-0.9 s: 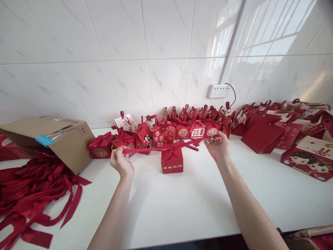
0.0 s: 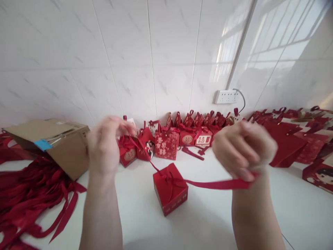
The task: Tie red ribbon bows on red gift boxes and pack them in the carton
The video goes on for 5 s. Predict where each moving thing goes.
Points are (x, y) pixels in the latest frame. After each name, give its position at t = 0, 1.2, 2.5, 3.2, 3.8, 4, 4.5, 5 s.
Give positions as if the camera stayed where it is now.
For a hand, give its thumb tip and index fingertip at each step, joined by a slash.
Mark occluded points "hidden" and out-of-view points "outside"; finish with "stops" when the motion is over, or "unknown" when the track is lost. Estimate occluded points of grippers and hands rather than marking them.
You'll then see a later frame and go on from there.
square red gift box with gold emblem: (171, 189) (174, 213) (177, 232) (176, 229) (178, 242) (178, 243) (177, 246) (177, 245)
red satin ribbon: (174, 180) (176, 211) (179, 233) (199, 232) (169, 237) (166, 238) (165, 236) (168, 233)
left hand: (116, 116)/(127, 129) (160, 217)/(148, 232) (161, 227)/(147, 237) (154, 229)/(143, 237) (150, 240)/(147, 235) outside/(155, 230) (156, 237)/(154, 247) (171, 214)/(176, 212)
right hand: (238, 122)/(249, 161) (185, 197)/(189, 203) (200, 221)/(201, 233) (203, 224)/(207, 233) (172, 217)/(166, 220) (173, 218)/(164, 215) (172, 218)/(169, 208) (173, 226)/(171, 222)

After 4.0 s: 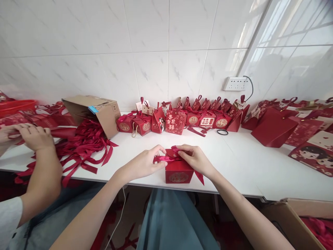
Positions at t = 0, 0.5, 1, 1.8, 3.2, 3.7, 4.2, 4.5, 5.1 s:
red satin ribbon: (173, 154) (174, 152) (176, 151) (178, 153) (180, 154) (180, 154) (180, 156) (180, 159) (178, 160)
left hand: (165, 162)/(166, 156) (168, 153)/(166, 158) (177, 146)/(179, 147) (174, 149)/(174, 154) (176, 151)/(176, 160) (170, 148)/(172, 156) (169, 157)/(170, 161) (168, 158)/(170, 164) (172, 162)/(172, 167)
right hand: (178, 151)/(171, 151) (176, 153)/(175, 149) (177, 155)/(176, 153) (178, 153)/(183, 152) (183, 157)/(182, 157) (190, 155)/(186, 158) (194, 158)/(189, 161) (198, 160)/(192, 164) (186, 153)/(198, 170)

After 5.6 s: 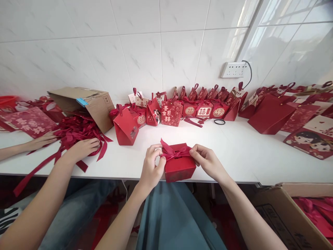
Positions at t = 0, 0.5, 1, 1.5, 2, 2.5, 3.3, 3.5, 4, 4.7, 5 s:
square red gift box with gold emblem: (178, 163) (179, 164) (179, 164) (178, 165) (173, 159) (171, 158) (176, 164) (176, 164) (177, 165) (178, 164) (181, 161)
red satin ribbon: (174, 154) (176, 154) (178, 155) (177, 156) (174, 151) (174, 151) (174, 151) (174, 151) (176, 158) (176, 158) (186, 165)
left hand: (162, 156)/(164, 162) (166, 153)/(168, 161) (164, 153)/(166, 162) (163, 151)/(166, 160) (156, 152)/(147, 143) (159, 152)/(154, 144) (156, 178)/(153, 189) (153, 151)/(151, 164) (163, 153)/(156, 165) (166, 157)/(164, 162) (187, 181)/(188, 186)
right hand: (189, 150)/(193, 159) (185, 151)/(192, 160) (191, 152)/(196, 163) (192, 154)/(199, 163) (205, 155)/(196, 152) (188, 161)/(185, 153) (192, 183)/(193, 145) (210, 145)/(200, 155) (188, 152)/(194, 164) (182, 182)/(188, 143) (184, 176)/(199, 145)

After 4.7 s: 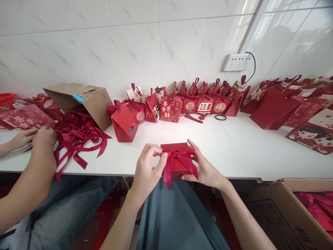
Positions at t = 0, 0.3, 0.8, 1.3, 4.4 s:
square red gift box with gold emblem: (177, 160) (180, 157) (190, 160) (274, 152) hidden
red satin ribbon: (175, 154) (184, 161) (192, 162) outside hidden
left hand: (164, 153)/(163, 158) (186, 177)/(187, 182) (177, 165)/(175, 170) (204, 174)/(202, 152) (58, 129)/(53, 124)
right hand: (181, 178)/(187, 139) (183, 172)/(199, 141) (192, 173)/(212, 143) (309, 162)/(278, 150) unknown

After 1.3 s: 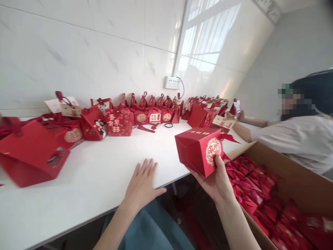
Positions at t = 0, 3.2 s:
left hand: (161, 185)/(157, 163) outside

